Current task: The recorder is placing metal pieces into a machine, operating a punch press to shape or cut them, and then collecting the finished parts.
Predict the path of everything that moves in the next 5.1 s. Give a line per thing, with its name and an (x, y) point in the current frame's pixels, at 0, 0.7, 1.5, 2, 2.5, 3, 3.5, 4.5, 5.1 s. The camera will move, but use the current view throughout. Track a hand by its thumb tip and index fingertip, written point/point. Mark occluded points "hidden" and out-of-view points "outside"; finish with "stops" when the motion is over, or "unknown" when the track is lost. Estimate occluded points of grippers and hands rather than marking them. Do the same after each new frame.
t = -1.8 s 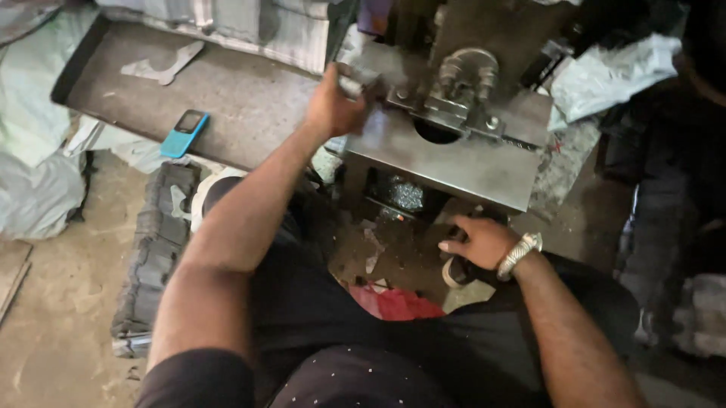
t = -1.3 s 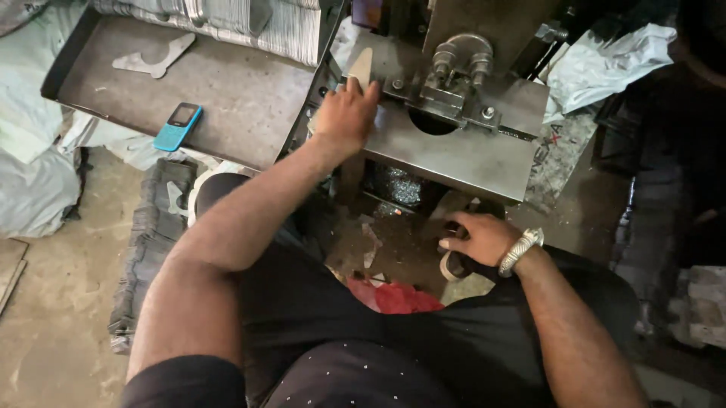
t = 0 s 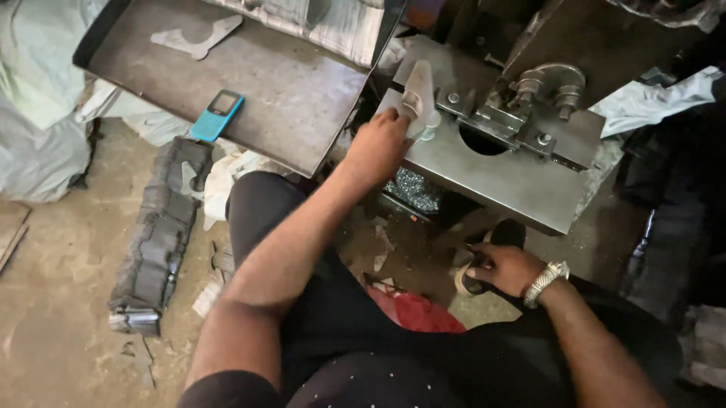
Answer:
notched flat metal plate: hidden (432, 97) (502, 158) (501, 155) (473, 189) (487, 163) (486, 166) (575, 161) (572, 159)
notched flat metal plate: hidden hidden hidden hidden hidden hidden (476, 124) (501, 157) (478, 188)
left hand: (407, 142)/(404, 121) (421, 128)/(422, 110) (482, 194)/(493, 168) (487, 187)/(493, 165) (468, 190)/(467, 167) (411, 137)/(411, 113) (458, 166)/(470, 131) (476, 190)/(492, 169) (478, 196)/(475, 165)
right hand: (470, 273)/(473, 247) (477, 259)/(480, 236) (525, 170)/(528, 161) (518, 174)/(511, 151) (484, 205)/(481, 182) (497, 144)/(486, 153) (499, 150)/(487, 156) (576, 153)/(585, 149) (487, 205)/(485, 182)

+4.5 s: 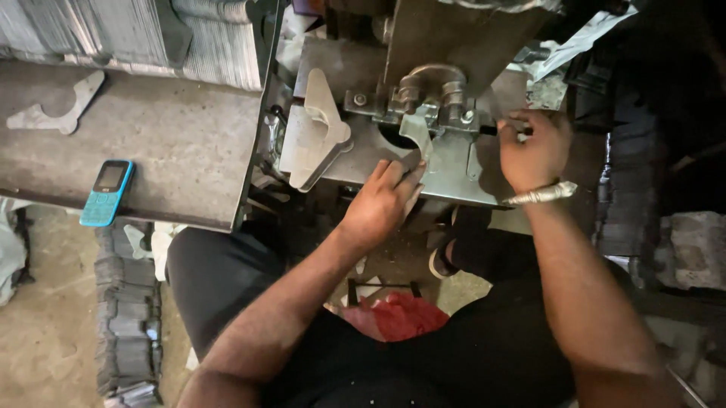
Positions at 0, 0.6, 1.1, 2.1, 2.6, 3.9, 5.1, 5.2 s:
notched flat metal plate: (425, 156) (404, 205) (418, 164) (503, 155) (501, 129) (501, 129) hidden hidden
notched flat metal plate: hidden hidden hidden (423, 160) (429, 158) (410, 166) (499, 133) (503, 128)
left hand: (412, 196)/(421, 170) (407, 214)/(395, 181) (323, 168)/(315, 139) (413, 198)/(415, 179) (417, 193)/(419, 164) (320, 159)/(318, 138) (414, 194)/(417, 166) (415, 194)/(418, 166)
right hand: (506, 125)/(513, 118) (423, 214)/(412, 192) (422, 142)/(413, 151) (516, 146)/(515, 146) (515, 122)/(530, 108) (421, 140)/(414, 151) (502, 119)/(509, 112) (507, 120)/(519, 115)

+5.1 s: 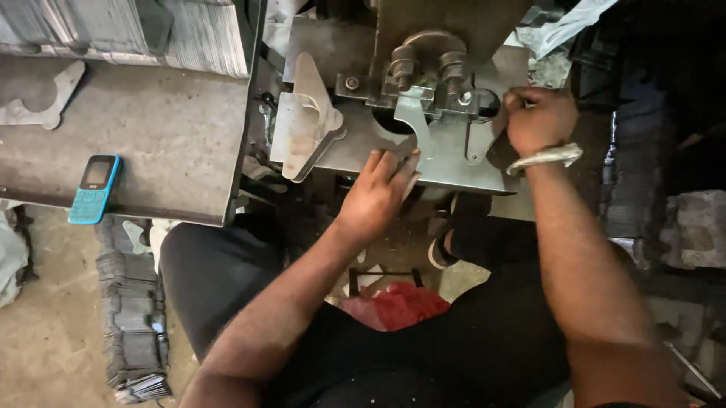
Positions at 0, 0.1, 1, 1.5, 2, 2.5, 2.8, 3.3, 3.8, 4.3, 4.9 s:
notched flat metal plate: (422, 145) (423, 143) (415, 166) (415, 150) (435, 166) (510, 106) (506, 110) (506, 110) (506, 110) (506, 110) hidden
notched flat metal plate: hidden hidden hidden hidden (387, 144) (422, 143) (422, 145) (413, 156) (413, 154) (413, 150) (516, 137)
notched flat metal plate: hidden hidden hidden hidden hidden hidden hidden hidden hidden (328, 114) (423, 157)
left hand: (414, 180)/(416, 150) (414, 179)/(417, 150) (327, 145)/(312, 114) (318, 148)/(313, 123) (402, 188)/(407, 166) (411, 183)/(416, 154) (415, 180)/(417, 150) (415, 195)/(411, 177) (316, 152)/(306, 131) (328, 155)/(321, 127) (419, 198)/(419, 169)
right hand: (506, 96)/(513, 88) (510, 98)/(524, 91) (420, 163)/(410, 166) (423, 130)/(413, 138) (447, 158)/(441, 155) (518, 92)/(523, 85) (518, 98)/(523, 89) (427, 188)/(412, 159) (420, 126)/(413, 138) (418, 125)/(411, 136) (528, 133)/(524, 134)

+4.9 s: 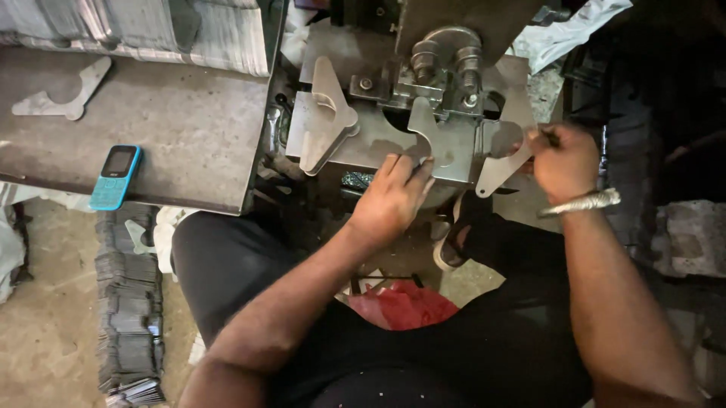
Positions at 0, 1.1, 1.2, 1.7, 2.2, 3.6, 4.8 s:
notched flat metal plate: (517, 136) (505, 116) stops
notched flat metal plate: (433, 150) (427, 139) (421, 135) (425, 171) (438, 207) (454, 231) (440, 219)
left hand: (429, 188)/(429, 161) (417, 172)/(422, 146) (416, 173)/(421, 146) (396, 208)/(411, 184) (411, 228)/(425, 201) (424, 241)/(440, 228) (410, 223)/(413, 215)
right hand: (529, 132)/(525, 134) (463, 143)/(495, 117) (462, 133)/(479, 126) (479, 174)/(522, 137) outside unknown

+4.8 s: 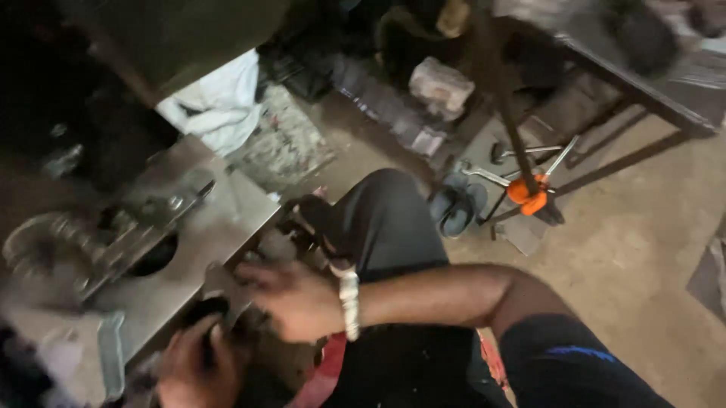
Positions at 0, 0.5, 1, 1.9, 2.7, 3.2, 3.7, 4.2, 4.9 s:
notched flat metal plate: (230, 299) (165, 303) (211, 281) (183, 264) (182, 263) (203, 266) (223, 182) (206, 180) (206, 180)
notched flat metal plate: hidden hidden hidden hidden (50, 335) (147, 280) (162, 267) (163, 271) (181, 281)
right hand: (274, 317)/(237, 282) (194, 296)/(202, 294) (222, 264)/(215, 257) (178, 244)/(178, 253) (168, 247)/(176, 259) (203, 247)/(202, 250) (216, 168)/(218, 163) (199, 189)/(205, 164) (201, 228)/(207, 203)

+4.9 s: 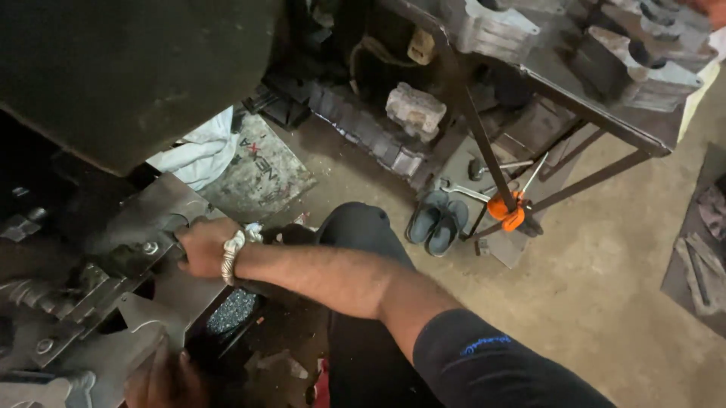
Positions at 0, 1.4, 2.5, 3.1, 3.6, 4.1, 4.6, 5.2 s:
notched flat metal plate: (161, 323) (168, 340) (101, 371) (132, 327) (121, 331) (182, 278) (170, 224) (141, 237)
notched flat metal plate: hidden hidden hidden hidden outside (117, 328) (119, 318) (114, 320)
left hand: (177, 358)/(162, 341) (183, 366)/(172, 354) (183, 390)/(133, 384) outside outside (145, 349)/(119, 336) (150, 338)/(121, 326) (149, 346)/(128, 338)
right hand: (181, 266)/(186, 239) (191, 274)/(190, 247) (179, 344)/(133, 358) (141, 300)/(142, 310) (126, 302)/(130, 314) (189, 258)/(190, 256) (166, 208)/(170, 201) (169, 323)/(114, 319)

